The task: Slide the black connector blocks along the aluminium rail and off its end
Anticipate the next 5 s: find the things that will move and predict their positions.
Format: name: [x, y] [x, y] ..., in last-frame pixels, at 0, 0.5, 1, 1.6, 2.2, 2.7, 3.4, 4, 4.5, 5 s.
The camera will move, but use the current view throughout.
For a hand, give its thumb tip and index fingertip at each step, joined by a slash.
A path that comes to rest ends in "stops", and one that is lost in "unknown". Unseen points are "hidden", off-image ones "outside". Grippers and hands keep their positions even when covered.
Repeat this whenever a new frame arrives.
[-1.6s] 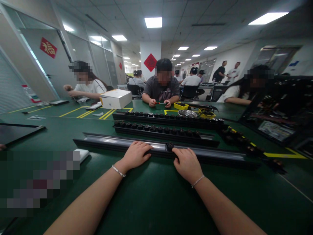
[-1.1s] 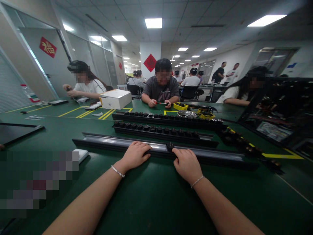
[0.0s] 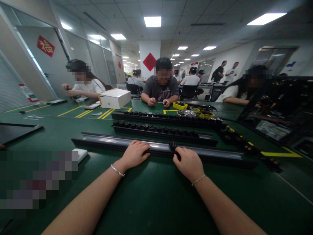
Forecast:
black connector block: [173, 146] [177, 146] [182, 146] [182, 148] [183, 148] [184, 146] [189, 147] [191, 147] [194, 148] [195, 147]
right hand: [176, 154]/[175, 154] [178, 152]/[179, 154] [179, 148]/[183, 150] [178, 147]/[180, 144] [180, 147]/[181, 144] [181, 146]/[184, 142] [186, 147]/[188, 142] [189, 147]/[191, 141] [191, 148]/[193, 142] [193, 148]/[194, 141]

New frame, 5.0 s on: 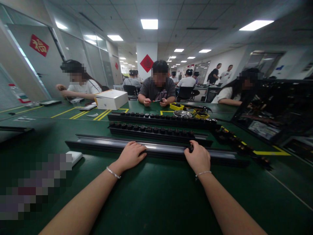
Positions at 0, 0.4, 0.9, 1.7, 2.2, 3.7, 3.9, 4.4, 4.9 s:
black connector block: [191, 148] [192, 148] [196, 148] [199, 148] [201, 148] [210, 148] [211, 148] [214, 148] [215, 148]
right hand: [189, 148]/[190, 142] [190, 148]/[192, 142] [194, 149]/[195, 141] [197, 149]/[198, 143] [198, 150]/[200, 142] [207, 150]/[209, 142] [208, 150]/[211, 142] [208, 149]/[214, 143] [209, 150]/[216, 144]

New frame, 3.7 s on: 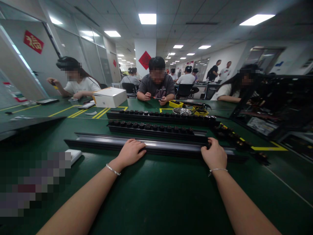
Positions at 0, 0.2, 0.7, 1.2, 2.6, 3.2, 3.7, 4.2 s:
black connector block: [209, 144] [210, 144] [212, 144] [214, 144] [224, 146] [230, 146] [232, 147] [235, 147]
right hand: [206, 146]/[208, 138] [207, 146]/[210, 138] [207, 146]/[213, 140] [208, 146]/[215, 140] [219, 147]/[225, 140] [224, 148]/[230, 142] [226, 148]/[231, 143] [228, 148]/[234, 144]

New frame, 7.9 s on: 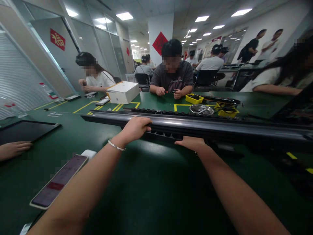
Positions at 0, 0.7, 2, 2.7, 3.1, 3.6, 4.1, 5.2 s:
long aluminium rail: [169, 125] [166, 131] [161, 131] [160, 140] stops
shorter rail with row of connector blocks: hidden [172, 161] [165, 158] [161, 161] [156, 156] [154, 154] stops
black connector block: hidden [227, 174] [222, 169] [218, 167] [205, 161] [206, 162] [209, 162] [210, 158]
black connector block: hidden [218, 171] [220, 170] [207, 174] [193, 168] [189, 165] stops
left hand: [149, 127]/[151, 125] [151, 132]/[154, 129] [153, 132]/[155, 130] [168, 175]/[172, 162] [161, 166]/[164, 155] [166, 170]/[170, 159] [167, 172]/[174, 163] [168, 170]/[171, 162]

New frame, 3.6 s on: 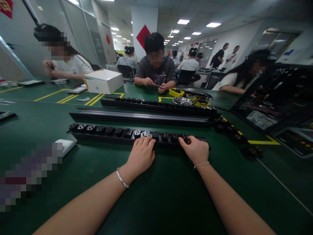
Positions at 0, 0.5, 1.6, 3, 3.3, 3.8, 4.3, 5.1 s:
black connector block: [187, 139] [188, 139] [189, 136] [196, 136] [198, 136] [200, 136] [200, 137] [204, 136]
right hand: [180, 138]/[186, 142] [184, 138]/[187, 137] [184, 136]/[189, 136] [192, 137]/[196, 137] [193, 137]/[197, 136] [195, 137]/[200, 136] [196, 137]/[201, 134] [198, 137]/[204, 132]

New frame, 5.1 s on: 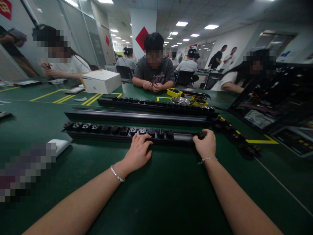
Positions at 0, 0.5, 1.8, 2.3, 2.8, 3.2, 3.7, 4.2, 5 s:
black connector block: [202, 135] [202, 135] [224, 135] [219, 131] hidden hidden hidden hidden hidden
right hand: [196, 136]/[202, 131] [196, 137]/[201, 131] [219, 136]/[222, 132] [214, 130]/[215, 125] [168, 133]/[170, 131] [168, 134]/[172, 128] [168, 134]/[172, 128] [169, 134]/[172, 130] [173, 135]/[174, 128]

